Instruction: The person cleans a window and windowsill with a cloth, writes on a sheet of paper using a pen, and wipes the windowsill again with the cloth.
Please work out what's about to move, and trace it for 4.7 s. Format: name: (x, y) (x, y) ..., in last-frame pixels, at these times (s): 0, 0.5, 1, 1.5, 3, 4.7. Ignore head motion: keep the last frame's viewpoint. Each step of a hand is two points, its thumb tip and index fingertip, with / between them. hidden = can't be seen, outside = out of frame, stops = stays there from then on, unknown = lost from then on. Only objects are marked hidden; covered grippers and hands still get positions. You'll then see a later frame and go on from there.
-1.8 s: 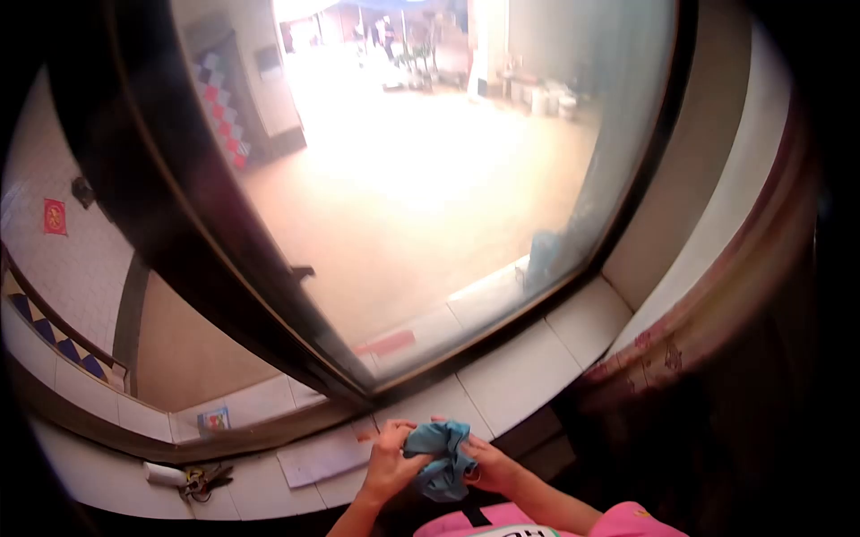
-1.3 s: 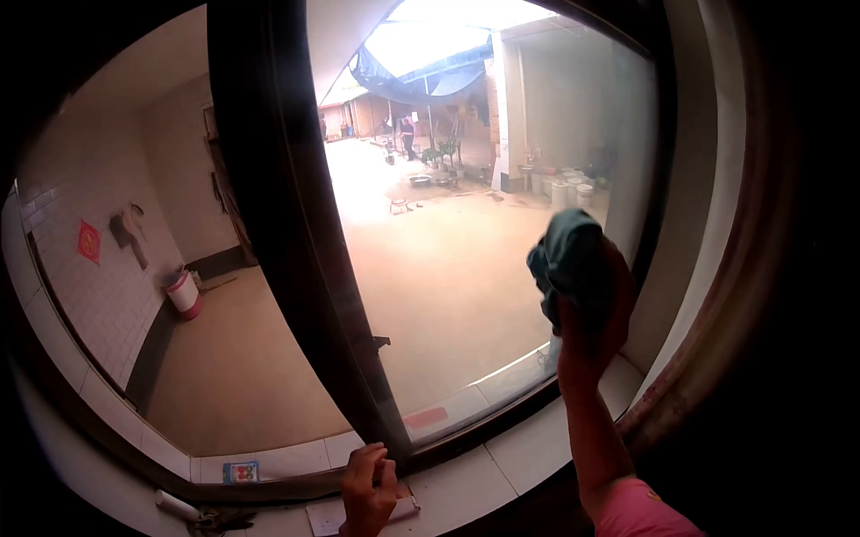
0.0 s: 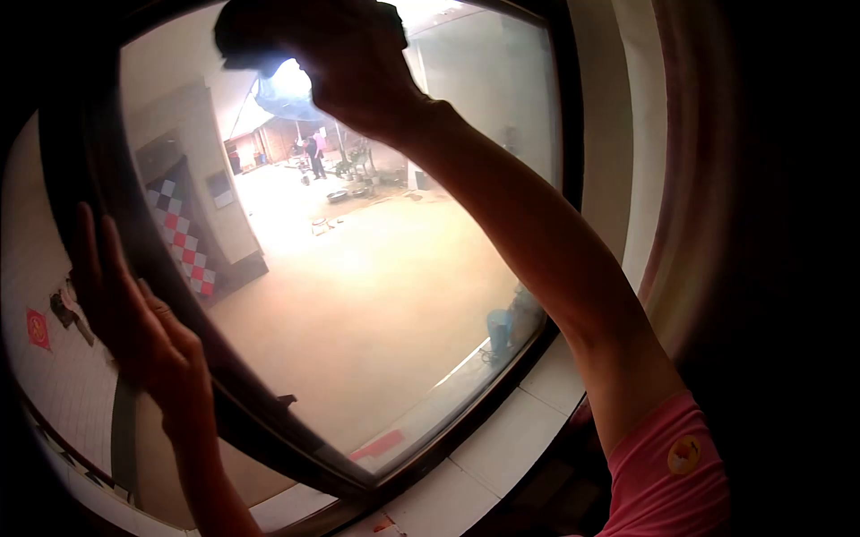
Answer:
teal cleaning cloth: (275, 32) (540, 43) (269, 43) hidden (490, 68) hidden
left hand: (130, 290)/(115, 214) (130, 282)/(118, 213) (139, 281)/(129, 214) (125, 299)/(115, 239) (136, 289)/(127, 226) (72, 344)/(53, 323)
right hand: (290, 40)/(253, 30) (541, 53)/(542, 37) (246, 102)/(235, 96) (557, 46)/(559, 32) (429, 36)/(441, 1) (549, 83)/(550, 65)

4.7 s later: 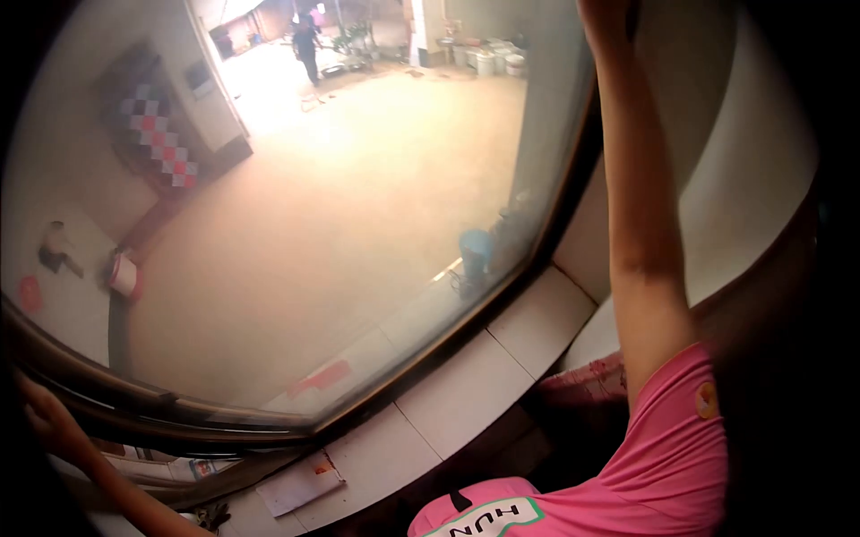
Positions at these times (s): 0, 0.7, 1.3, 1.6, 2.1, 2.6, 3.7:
teal cleaning cloth: hidden (83, 311) (591, 86) outside (262, 340) (569, 112) outside
right hand: outside (72, 398)/(38, 362) (580, 101)/(595, 79) (450, 52)/outside (262, 396)/(223, 402) (549, 135)/(573, 100) (505, 9)/outside

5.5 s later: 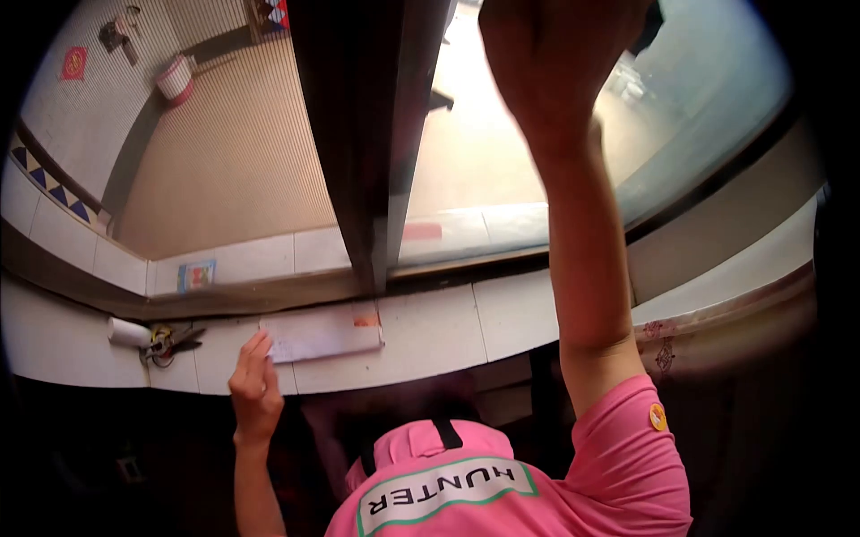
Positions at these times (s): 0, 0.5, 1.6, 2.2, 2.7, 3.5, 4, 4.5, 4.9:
teal cleaning cloth: hidden (449, 184) (586, 240) (561, 205) (578, 225) (565, 114) (604, 198) (554, 250) (564, 269)

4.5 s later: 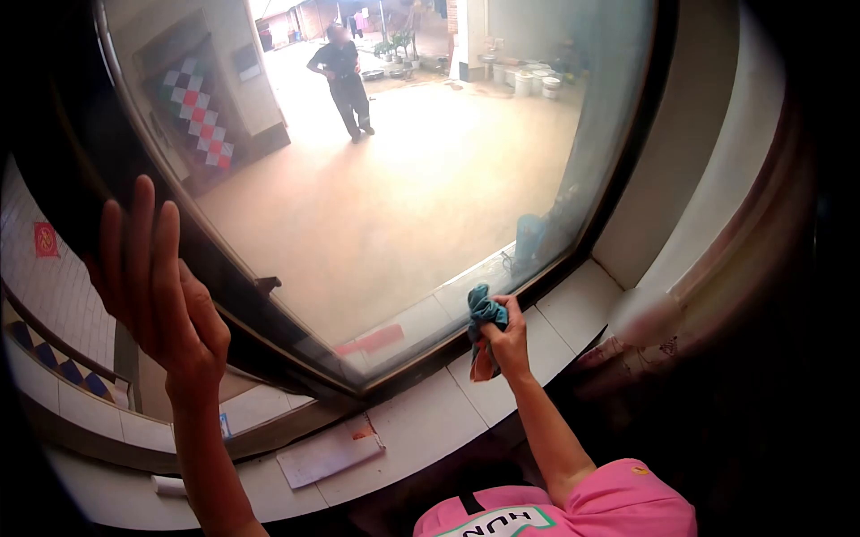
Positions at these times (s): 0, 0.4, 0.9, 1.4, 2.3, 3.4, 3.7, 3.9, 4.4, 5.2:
teal cleaning cloth: (485, 317) (471, 350) (542, 315) (534, 331) (282, 255) (511, 195) (222, 109) outside outside (144, 30)
left hand: (175, 272)/(171, 206) (244, 404)/(161, 351) (208, 440)/(123, 395) (225, 443)/(142, 398) (401, 504)/(396, 491) (425, 523)/(424, 520) (414, 535)/(416, 533) (414, 536)/(416, 533) (431, 533)/(428, 531) (412, 534)/(414, 528)
right hand: (480, 321)/(487, 307) (480, 362)/(498, 269) (540, 333)/(582, 208) (533, 346)/(562, 240) (266, 296)/(232, 277) (502, 207)/(525, 173) (249, 127)/(195, 82) outside (645, 43)/(653, 35) (162, 13)/outside

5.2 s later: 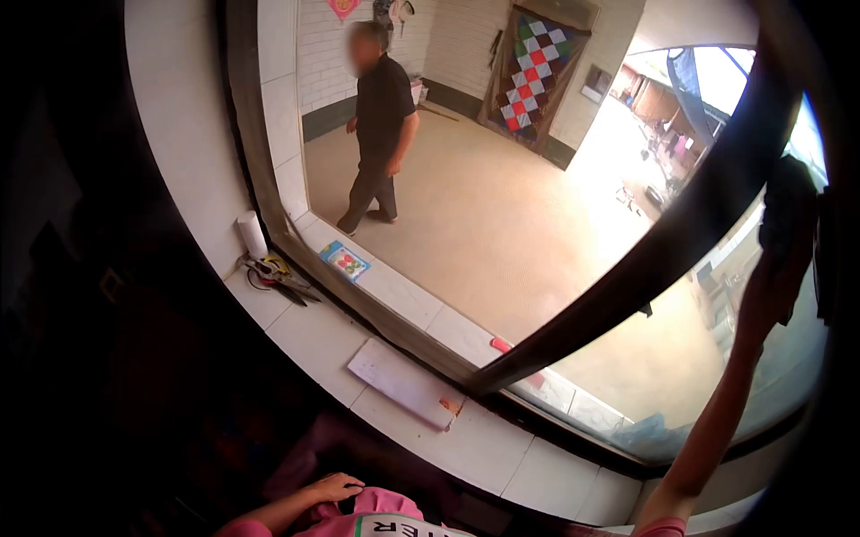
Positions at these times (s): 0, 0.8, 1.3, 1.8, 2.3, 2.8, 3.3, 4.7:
teal cleaning cloth: (787, 208) hidden hidden hidden (694, 453) (624, 446) (520, 404) (786, 237)

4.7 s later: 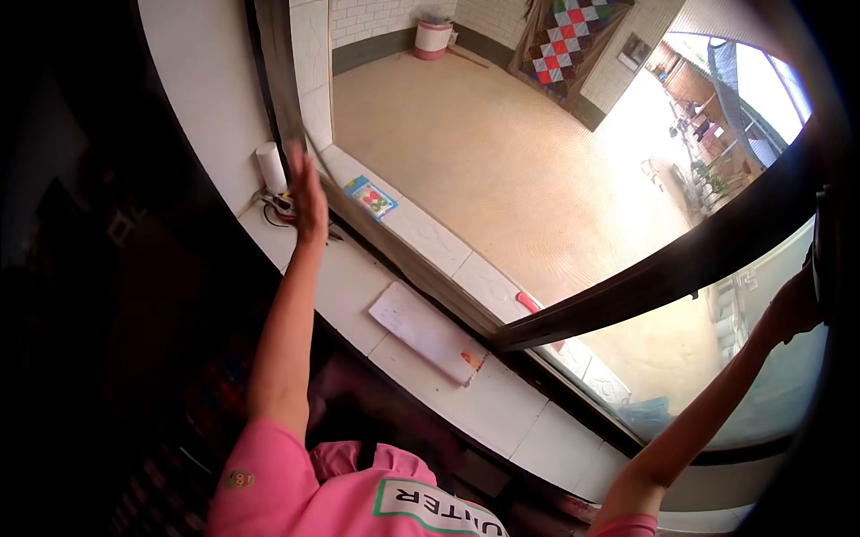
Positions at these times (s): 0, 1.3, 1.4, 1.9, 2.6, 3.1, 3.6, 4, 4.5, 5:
teal cleaning cloth: (817, 262) hidden hidden (745, 288) (638, 335) (545, 368) (610, 451) (618, 477) (604, 453) (535, 404)
white paper notepad: (427, 333) (427, 333) (427, 333) (427, 333) (427, 333) (427, 333) (427, 333) (427, 333) (422, 331) (407, 330)
left hand: (297, 183)/(281, 168) (352, 351)/(349, 329) (354, 352)/(351, 330) (357, 355)/(356, 336) (374, 355)/(380, 343) (398, 359)/(400, 352) (402, 324)/(395, 331) (392, 323)/(387, 325) (388, 321)/(385, 322) (367, 316)/(366, 318)

